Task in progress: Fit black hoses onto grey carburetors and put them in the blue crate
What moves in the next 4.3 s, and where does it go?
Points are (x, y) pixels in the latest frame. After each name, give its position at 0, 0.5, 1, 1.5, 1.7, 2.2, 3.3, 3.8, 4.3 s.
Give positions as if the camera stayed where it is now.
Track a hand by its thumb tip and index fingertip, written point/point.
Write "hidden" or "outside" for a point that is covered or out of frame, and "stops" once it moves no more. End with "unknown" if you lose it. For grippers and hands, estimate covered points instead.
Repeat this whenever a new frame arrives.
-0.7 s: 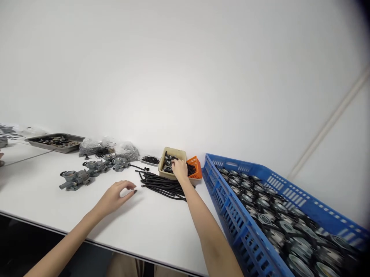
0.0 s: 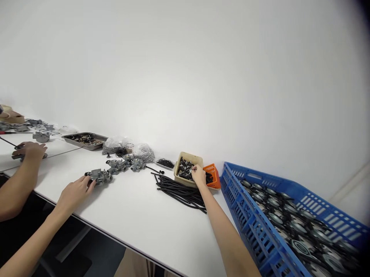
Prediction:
grey carburetor: (98, 177) (163, 215) (188, 204) (183, 201) stops
short black elbow hose fitting: (192, 168) (200, 172) (195, 183) (194, 183) (191, 184) (192, 186) (190, 186) (193, 184) (190, 184)
left hand: (95, 181)/(91, 183) (167, 199)/(160, 206) (187, 208)/(186, 188) (183, 200)/(181, 191) stops
right hand: (194, 171)/(192, 169) (203, 173)/(204, 173) (197, 181)/(197, 178) (192, 184)/(193, 183) (189, 186)/(190, 185) (190, 189)/(190, 186) (189, 191)/(188, 186) (191, 187)/(189, 184) (189, 189)/(187, 182)

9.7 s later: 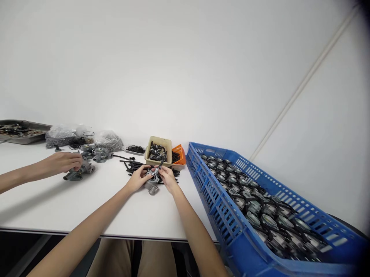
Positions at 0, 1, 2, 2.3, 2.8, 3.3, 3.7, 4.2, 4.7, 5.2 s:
grey carburetor: (153, 180) (153, 176) (145, 176) (128, 165) (122, 164) (125, 165) (132, 167) (136, 169) (137, 171) (137, 172)
short black elbow hose fitting: (161, 164) (158, 164) (147, 159) (123, 150) (114, 151) (119, 150) (128, 153) (135, 154) stops
long black hose: hidden hidden hidden hidden (161, 169) (168, 160) (170, 165) (172, 166) (168, 173) (168, 186)
left hand: (153, 175)/(152, 168) (155, 173)/(154, 163) (143, 165)/(151, 170) (122, 160)/(132, 160) (114, 159)/(126, 158) (119, 159)/(129, 159) (127, 160)/(133, 161) (134, 163)/(138, 163) stops
right hand: (159, 168)/(155, 167) (157, 166)/(158, 165) (161, 165)/(158, 165) (153, 178)/(153, 175) (163, 167)/(161, 166) (171, 163)/(172, 158) (174, 160)/(173, 165) (162, 164)/(162, 166) (150, 171)/(151, 172) (144, 179)/(146, 180)

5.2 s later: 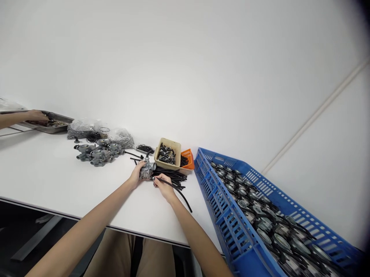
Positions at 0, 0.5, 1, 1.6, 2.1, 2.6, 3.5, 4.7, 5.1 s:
grey carburetor: (147, 171) (147, 169) (149, 170) (152, 175) (153, 178) (153, 178) (154, 175) (151, 170) (150, 171)
short black elbow hose fitting: (147, 155) (146, 154) (153, 154) (158, 161) (159, 164) (158, 162) (156, 159) (155, 155) (150, 155)
long black hose: (176, 189) (175, 187) (171, 178) (163, 177) (163, 179) (164, 179) (155, 179) (157, 176) (157, 172)
left hand: (146, 162)/(148, 162) (145, 161)/(148, 161) (146, 162)/(151, 167) (151, 164)/(155, 171) (152, 166)/(155, 173) (151, 167)/(155, 175) (156, 169)/(156, 167) (154, 167)/(151, 162) (148, 162)/(151, 164)
right hand: (153, 178)/(155, 179) (154, 175)/(154, 176) (164, 172)/(165, 174) (162, 174)/(165, 170) (163, 173)/(163, 172) (167, 170)/(159, 170) (164, 169)/(164, 166) (158, 175)/(159, 176) (163, 172)/(165, 168)

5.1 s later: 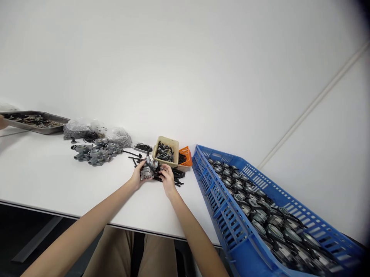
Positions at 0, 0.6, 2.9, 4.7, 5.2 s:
grey carburetor: (149, 169) (151, 178) (192, 159) hidden (209, 155)
short black elbow hose fitting: (148, 154) (161, 162) hidden hidden hidden
long black hose: (155, 170) (149, 180) (192, 160) hidden hidden
left hand: (147, 160)/(149, 163) (146, 161)/(160, 177) unknown
right hand: (162, 170)/(163, 166) (168, 166)/(164, 163) (185, 160)/(204, 158) unknown

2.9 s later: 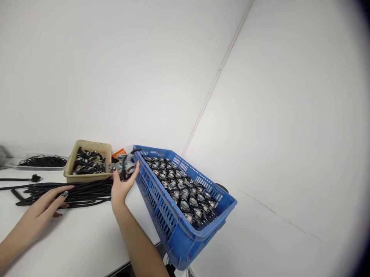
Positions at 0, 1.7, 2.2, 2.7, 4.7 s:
grey carburetor: (124, 166) hidden (145, 155) stops

